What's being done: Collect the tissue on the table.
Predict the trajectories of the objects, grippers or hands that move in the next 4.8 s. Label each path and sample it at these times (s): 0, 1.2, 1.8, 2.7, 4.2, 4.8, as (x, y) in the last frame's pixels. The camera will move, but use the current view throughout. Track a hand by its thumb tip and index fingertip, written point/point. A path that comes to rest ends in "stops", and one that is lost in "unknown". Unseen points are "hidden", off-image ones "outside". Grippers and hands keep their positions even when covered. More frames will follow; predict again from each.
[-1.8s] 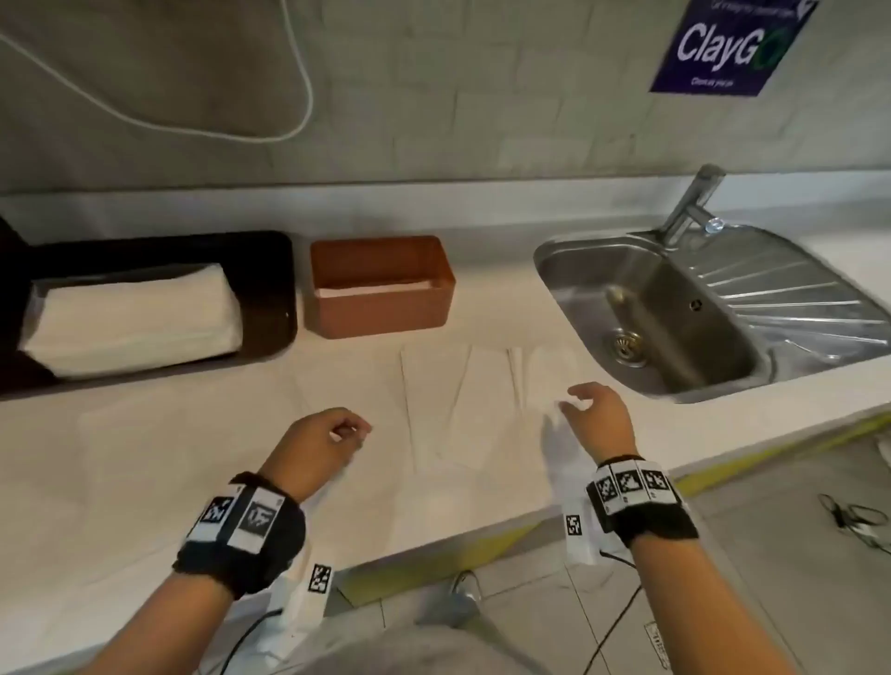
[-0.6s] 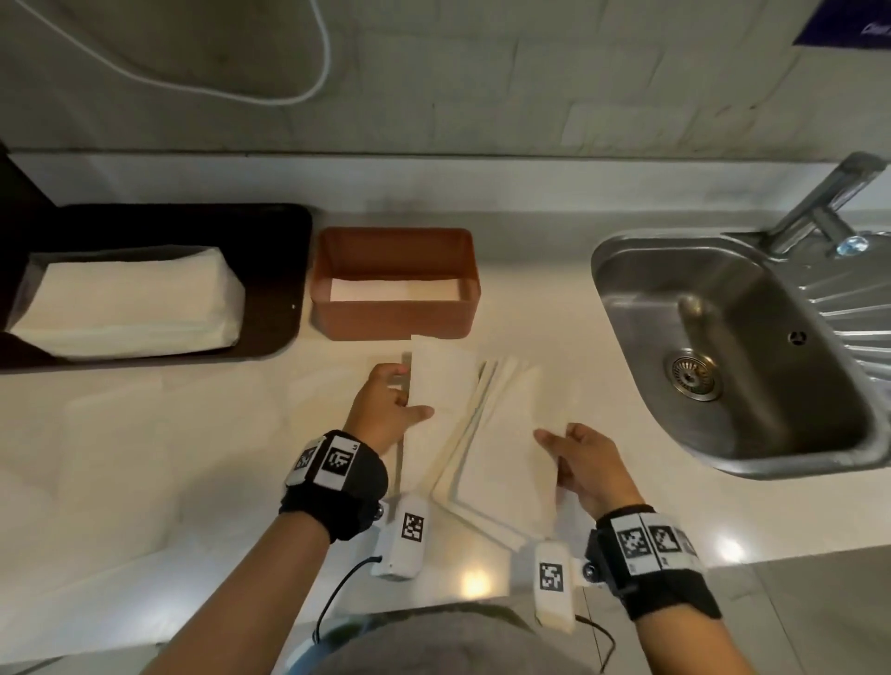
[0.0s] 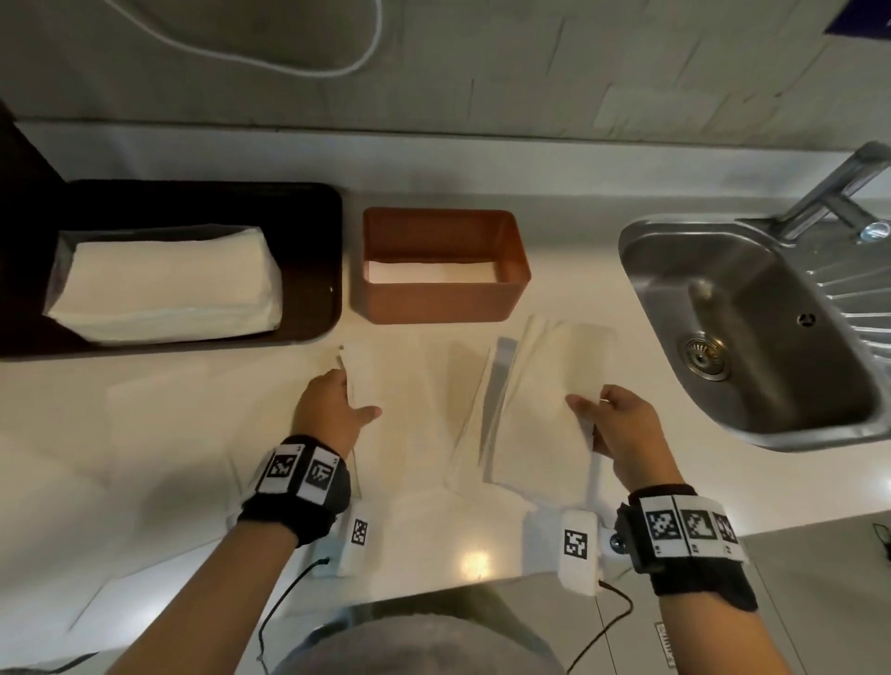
bunch of white tissues: (515, 411) (467, 431) (227, 450) (249, 440) (231, 425) (375, 366)
left hand: (381, 407)/(352, 385) (128, 455)/(120, 454) (161, 452)/(109, 437) outside (139, 410)/(161, 402) (342, 331)/(359, 319)
right hand: (569, 397)/(571, 403) (477, 402)/(494, 406) (286, 421)/(304, 402) (281, 441)/(307, 427) (316, 444)/(334, 399) (400, 378)/(414, 334)

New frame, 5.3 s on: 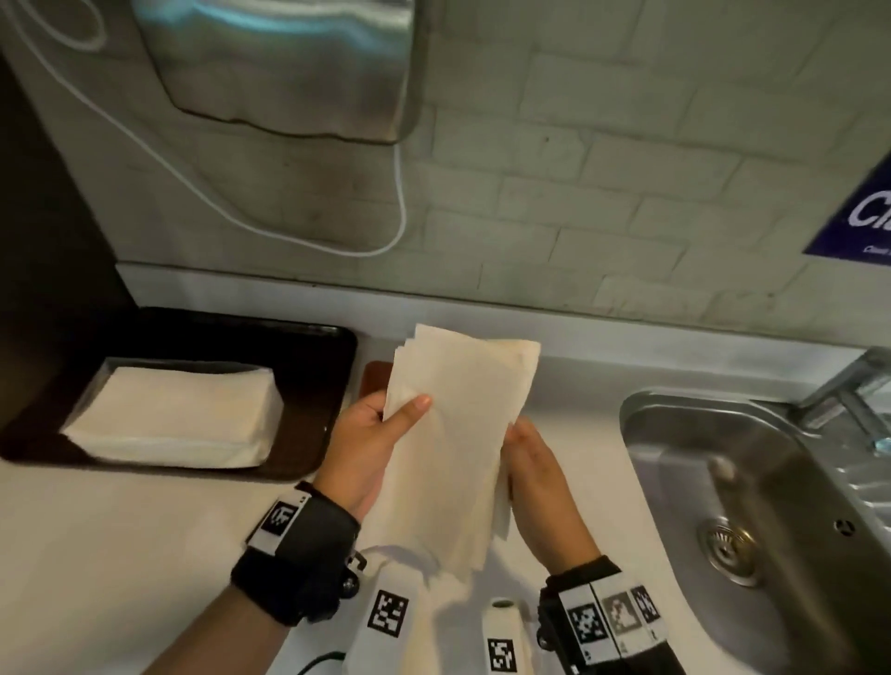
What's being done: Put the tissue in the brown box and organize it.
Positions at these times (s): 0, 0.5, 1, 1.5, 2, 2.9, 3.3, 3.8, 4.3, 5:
bunch of white tissues: (452, 438) (429, 377) (433, 376) (452, 386) (449, 388) (449, 398) stops
left hand: (425, 399)/(431, 397) (413, 346)/(409, 329) (427, 361)/(414, 336) (447, 377)/(458, 343) (442, 374)/(450, 355) (451, 369)/(444, 358) (444, 375)/(442, 371) (452, 367)/(447, 361) (449, 370)/(451, 364) (456, 372)/(452, 343)
right hand: (492, 422)/(469, 405) (454, 373)/(460, 352) (438, 378)/(448, 355) (441, 388)/(456, 367) (477, 363)/(455, 368) (470, 377)/(454, 366) (475, 376)/(458, 371) (479, 369)/(459, 371) (469, 367)/(459, 365) (483, 369)/(464, 366)

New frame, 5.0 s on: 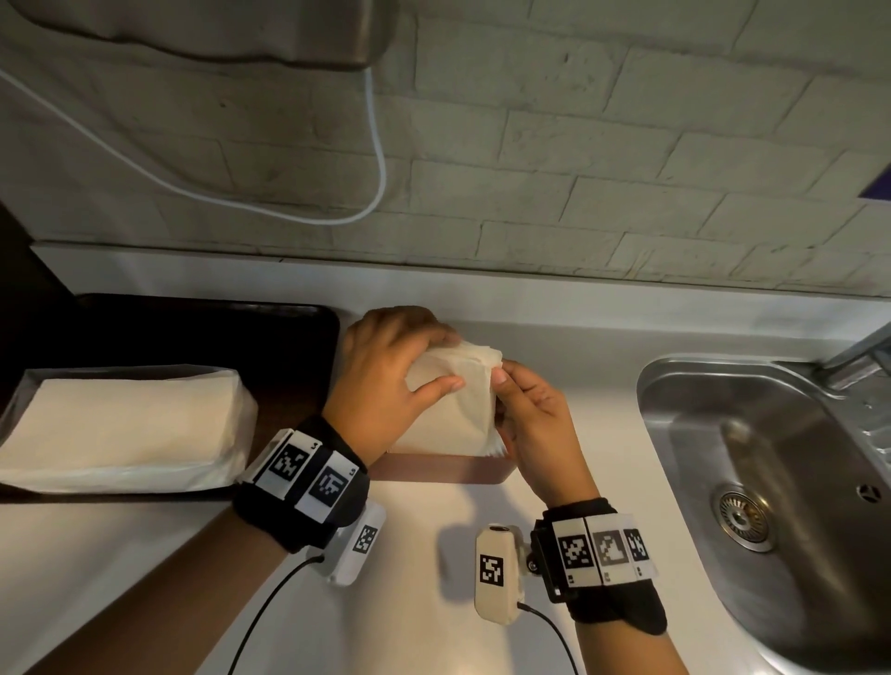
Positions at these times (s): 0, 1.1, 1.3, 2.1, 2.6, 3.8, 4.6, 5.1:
bunch of white tissues: (452, 408) (454, 412) (451, 421) (453, 415) (448, 416) (446, 414) (446, 414) (438, 396)
left hand: (463, 378)/(456, 341) (457, 380)/(461, 355) (461, 382)/(480, 355) (478, 385)/(476, 358) (474, 392)/(457, 367) (469, 384)/(468, 363) (480, 380)/(484, 316) (418, 400)/(395, 344)
right hand: (496, 371)/(470, 365) (491, 373)/(482, 378) (471, 382)/(482, 379) (489, 377)/(473, 371) (499, 370)/(481, 379) (490, 370)/(489, 374) (479, 375)/(478, 366) (478, 374)/(492, 351)

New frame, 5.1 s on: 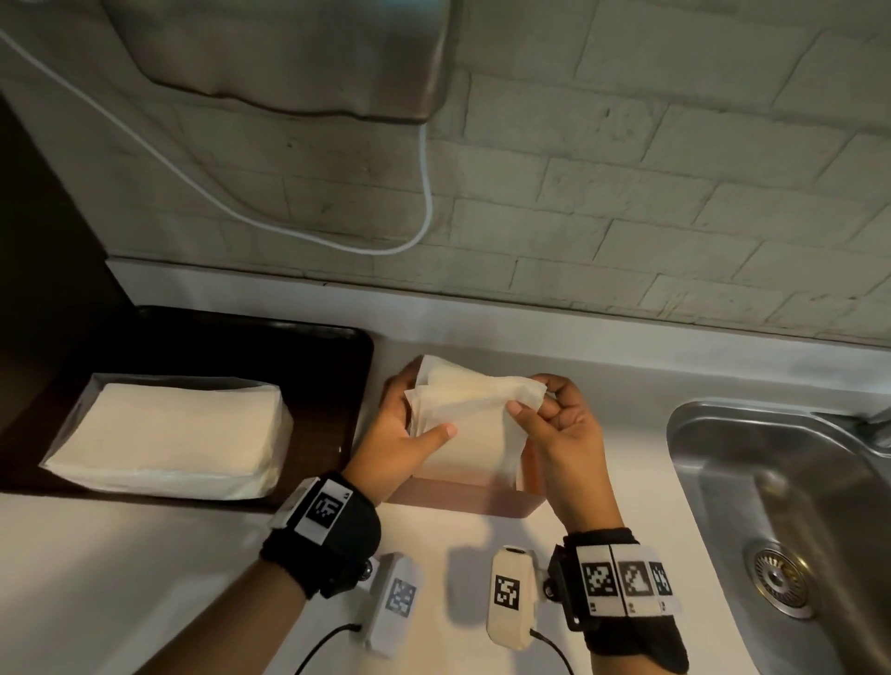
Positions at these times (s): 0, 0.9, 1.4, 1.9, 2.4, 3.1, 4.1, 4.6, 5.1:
bunch of white tissues: (471, 425) (466, 423) (467, 412) (471, 398) (472, 400) (475, 458) (469, 415) (462, 419) (461, 427)
left hand: (450, 427)/(430, 371) (439, 384)/(440, 381) (454, 390)/(450, 371) (460, 378)/(443, 347) (450, 399)/(439, 358) (455, 418)/(475, 426) (438, 392)/(445, 376) (437, 393)/(440, 382) (455, 409)/(459, 387)
right hand: (511, 406)/(526, 385) (507, 416)/(517, 376) (489, 414)/(511, 379) (477, 397)/(498, 376) (497, 410)/(502, 373) (533, 373)/(481, 383) (505, 407)/(529, 387) (509, 421)/(509, 406) (501, 415)/(483, 381)

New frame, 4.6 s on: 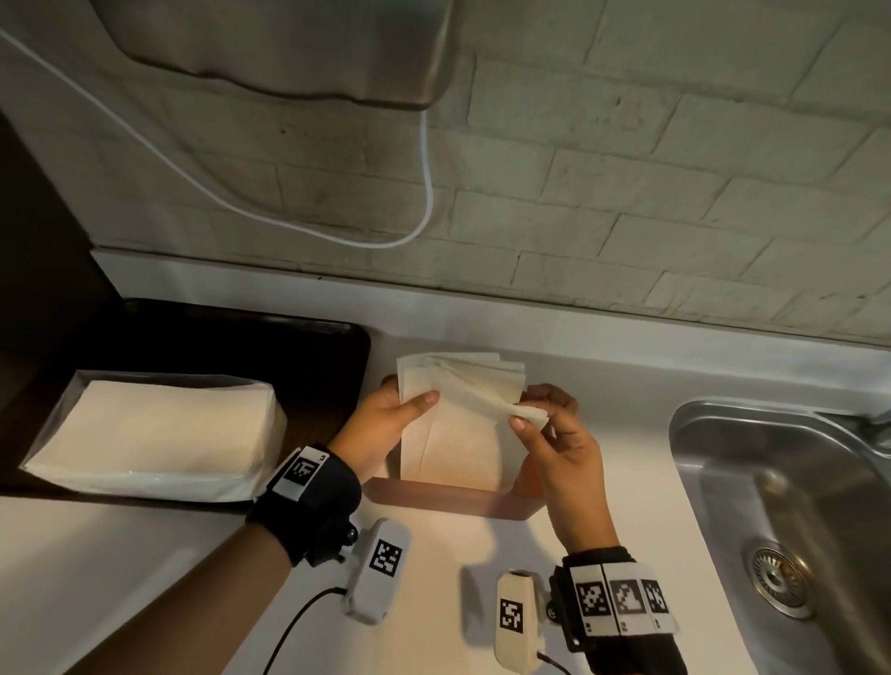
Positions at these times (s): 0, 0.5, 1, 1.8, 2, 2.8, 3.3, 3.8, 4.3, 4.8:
bunch of white tissues: (462, 422) (462, 431) (456, 433) (462, 424) (467, 424) (452, 425) (421, 442) (442, 446) (443, 445) (436, 452)
left hand: (436, 394)/(439, 382) (455, 411)/(460, 389) (466, 415)/(462, 387) (439, 392)/(440, 373) (446, 392)/(444, 374) (430, 374)/(447, 376) (452, 406)/(452, 405) (440, 421)/(464, 403) (440, 414)/(461, 396) (452, 421)/(472, 399)
right hand: (512, 424)/(512, 409) (503, 418)/(486, 384) (479, 420)/(477, 410) (532, 455)/(541, 431) (535, 450)/(532, 443) (468, 411)/(484, 403) (440, 436)/(454, 433) (465, 440)/(482, 424) (487, 442)/(498, 439) (475, 431)/(486, 430)

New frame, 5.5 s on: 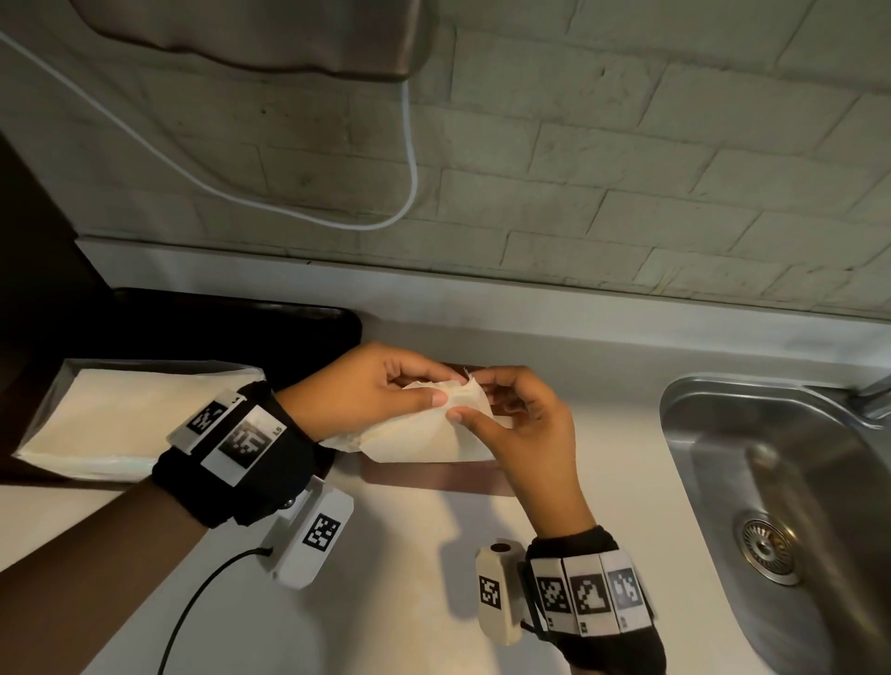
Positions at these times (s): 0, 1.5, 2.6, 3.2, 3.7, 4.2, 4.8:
left hand: (444, 395)/(468, 375) (442, 402)/(468, 355) (454, 373)/(476, 348) (453, 359)/(460, 348) (468, 374)/(482, 363) (460, 371)/(483, 357) (453, 369)/(473, 355)
right hand: (451, 409)/(474, 380) (472, 416)/(486, 416) (466, 410)/(491, 381) (463, 418)/(471, 410) (465, 414)/(484, 410) stops

